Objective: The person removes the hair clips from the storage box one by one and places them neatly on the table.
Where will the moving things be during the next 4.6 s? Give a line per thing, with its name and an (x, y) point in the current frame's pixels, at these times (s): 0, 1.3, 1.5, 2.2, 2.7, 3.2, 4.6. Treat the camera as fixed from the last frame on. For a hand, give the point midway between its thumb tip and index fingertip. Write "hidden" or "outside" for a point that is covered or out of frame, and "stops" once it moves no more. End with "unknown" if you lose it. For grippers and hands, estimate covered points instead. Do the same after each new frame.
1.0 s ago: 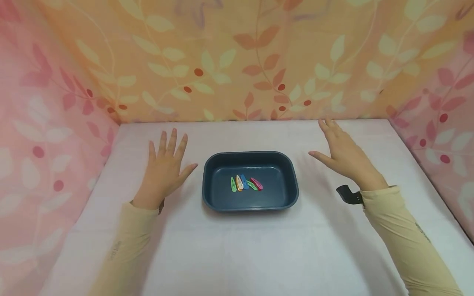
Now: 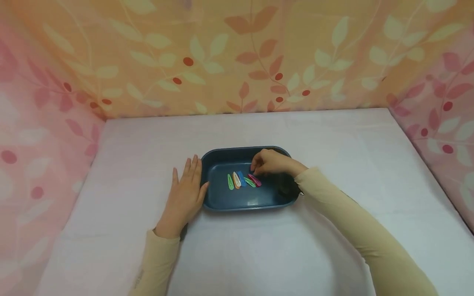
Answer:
pink hair clip: (255, 179) (255, 172) (257, 169) (272, 159) (283, 158) (294, 156) (299, 169)
right hand: (253, 174) (255, 172) (256, 167) (273, 158) (284, 157) (295, 156) (301, 167)

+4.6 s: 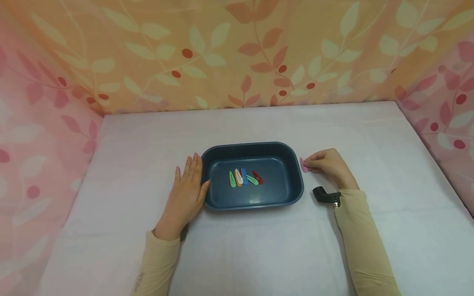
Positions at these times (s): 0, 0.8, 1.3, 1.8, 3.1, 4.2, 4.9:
right hand: (306, 164) (310, 163) (309, 160) (301, 156) (257, 169) (256, 177) (258, 174)

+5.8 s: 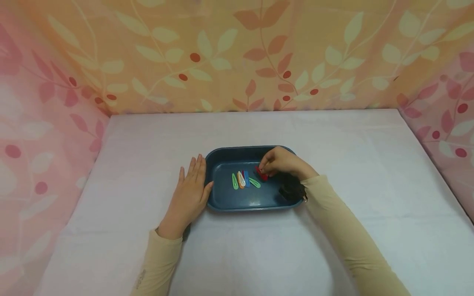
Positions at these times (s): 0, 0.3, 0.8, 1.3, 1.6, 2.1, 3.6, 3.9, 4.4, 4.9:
red hair clip: (262, 173) (262, 172) (265, 170) (271, 167) (276, 166) (284, 164) (303, 160) (309, 160) (311, 163) (312, 167)
right hand: (260, 171) (260, 170) (264, 167) (270, 165) (276, 164) (285, 163) (303, 160) (309, 159) (312, 162) (313, 166)

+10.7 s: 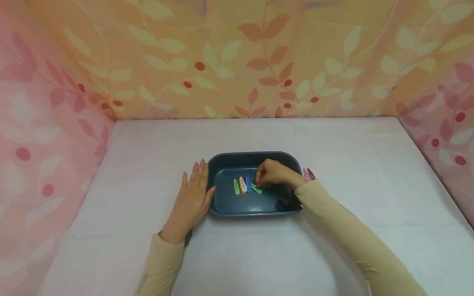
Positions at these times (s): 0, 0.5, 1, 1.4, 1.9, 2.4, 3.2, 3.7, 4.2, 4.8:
green hair clip: (256, 188) (257, 188) (258, 188) (258, 186) (257, 185) (258, 183) (259, 177) (263, 172) (269, 169) (281, 168)
right hand: (256, 186) (256, 187) (257, 187) (257, 186) (257, 186) (257, 184) (259, 178) (264, 172) (270, 171) (282, 169)

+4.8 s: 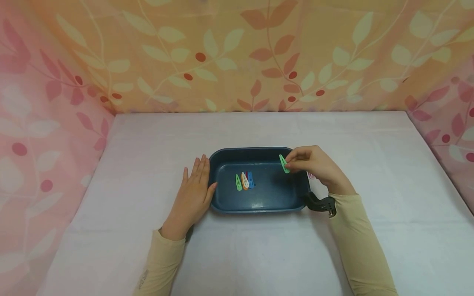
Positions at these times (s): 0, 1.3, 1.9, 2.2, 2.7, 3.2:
green hair clip: (284, 164) (306, 164) (313, 162) (315, 161) (319, 163) (321, 164)
right hand: (286, 166) (309, 164) (314, 164) (317, 163) (319, 164) (323, 165)

